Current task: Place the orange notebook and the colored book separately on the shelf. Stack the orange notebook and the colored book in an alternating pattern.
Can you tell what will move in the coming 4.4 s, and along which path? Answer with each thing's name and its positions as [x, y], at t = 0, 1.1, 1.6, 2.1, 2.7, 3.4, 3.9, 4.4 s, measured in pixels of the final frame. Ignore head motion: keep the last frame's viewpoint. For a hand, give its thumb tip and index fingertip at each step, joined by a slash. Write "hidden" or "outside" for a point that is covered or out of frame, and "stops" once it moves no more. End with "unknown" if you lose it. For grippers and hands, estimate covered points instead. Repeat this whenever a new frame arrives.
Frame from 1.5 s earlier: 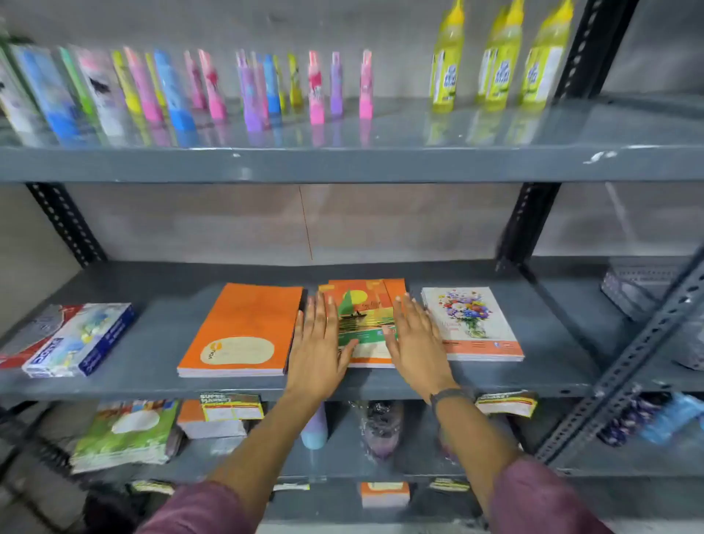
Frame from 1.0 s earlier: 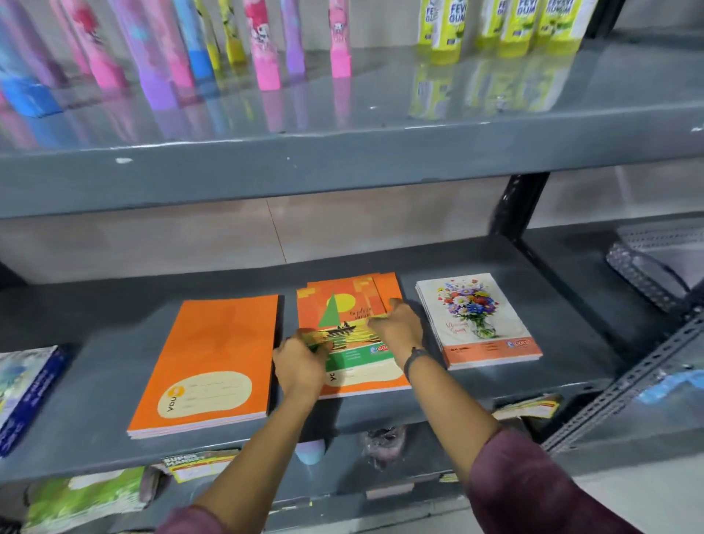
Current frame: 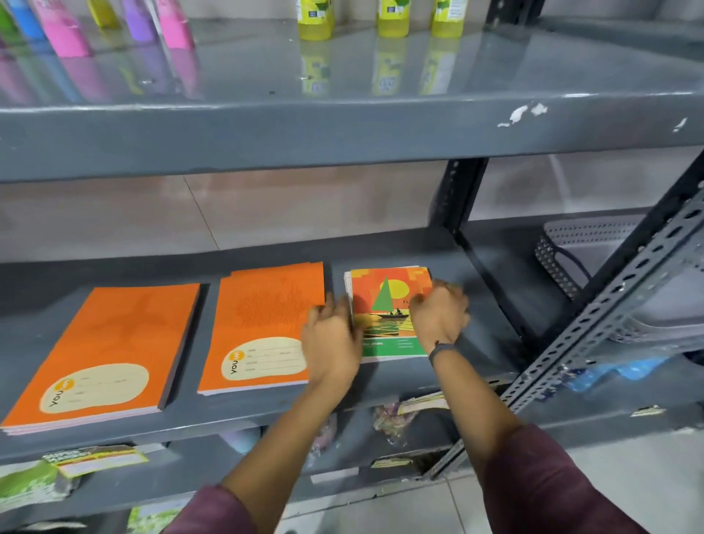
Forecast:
sailboat cover book: [391, 310] [352, 329] [352, 329] [352, 329] [352, 329] hidden hidden hidden
orange notebook: [266, 327] [169, 319] [135, 342] [116, 347] stops
sailboat cover book: hidden [285, 332] [285, 332] [275, 335] [368, 296] [391, 312] stops
orange notebook: hidden [254, 283] [254, 283] [254, 283] [254, 283] [265, 319] [270, 319] [131, 318]
left hand: [347, 319]/[330, 293] [95, 339]/[76, 344] [69, 357]/[64, 347] [244, 327]/[246, 323] [326, 273]/[337, 279] [251, 318]/[231, 315] [242, 320]/[235, 311] [75, 339]/[79, 326]
right hand: [415, 295]/[423, 288] [213, 342]/[213, 295] [199, 332]/[205, 301] [295, 322]/[311, 310] [394, 277]/[406, 275] [294, 324]/[309, 297] [300, 316]/[319, 301] [185, 336]/[189, 291]

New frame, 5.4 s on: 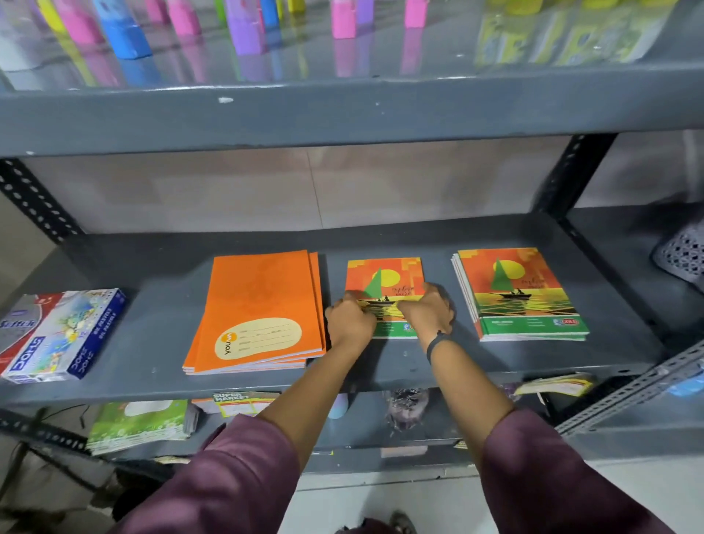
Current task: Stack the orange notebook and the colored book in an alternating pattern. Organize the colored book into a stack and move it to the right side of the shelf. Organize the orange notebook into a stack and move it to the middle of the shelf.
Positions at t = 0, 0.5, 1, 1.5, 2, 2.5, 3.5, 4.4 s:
sailboat cover book: [385, 293] [460, 262] [516, 288] [516, 287] [523, 287] [520, 287] [517, 285] [506, 286]
left hand: [360, 311]/[356, 302] [419, 285]/[418, 278] [472, 287]/[468, 283] [479, 258]/[480, 266] [481, 271]/[490, 280] [507, 349]/[466, 309] [505, 340]/[478, 308] [219, 277]/[222, 282]
right hand: [399, 304]/[413, 291] [489, 244]/[511, 227] [555, 274]/[558, 277] [544, 257]/[530, 259] [572, 265]/[537, 271] [568, 358]/[554, 311] [558, 348]/[558, 306] [306, 272]/[301, 273]

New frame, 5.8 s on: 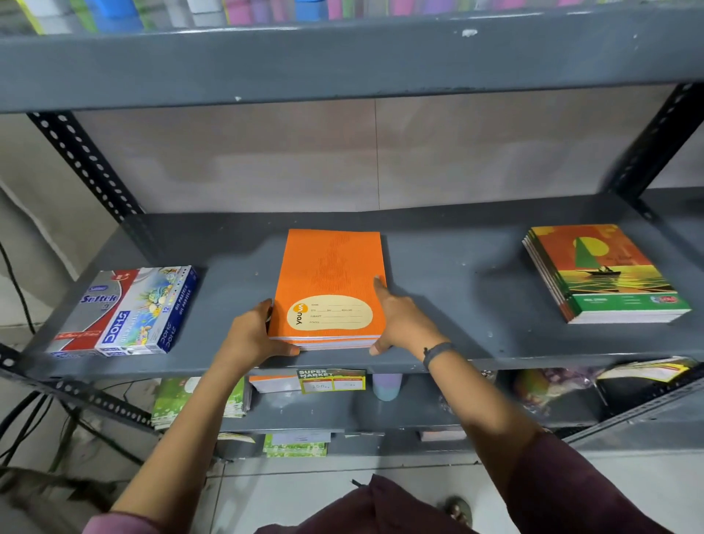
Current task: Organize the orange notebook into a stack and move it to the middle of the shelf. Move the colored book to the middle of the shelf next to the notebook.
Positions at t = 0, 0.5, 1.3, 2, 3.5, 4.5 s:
orange notebook: [330, 283] [331, 284] [333, 284] [382, 281] stops
sailboat cover book: [602, 266] [602, 266] [602, 266] [602, 266] [587, 263] [560, 272]
stack of orange notebooks: [328, 345] [328, 345] [330, 344] [383, 342] [389, 342] [389, 342]
left hand: [300, 350]/[284, 313] [298, 346]/[282, 316] [284, 306]/[283, 294] [334, 304]/[337, 295] [545, 295]/[535, 281] [515, 298]/[491, 275]
right hand: [372, 354]/[375, 276] [382, 348]/[375, 272] [376, 308]/[375, 297] [428, 307]/[423, 296] [624, 275]/[616, 274] [592, 291]/[590, 281]

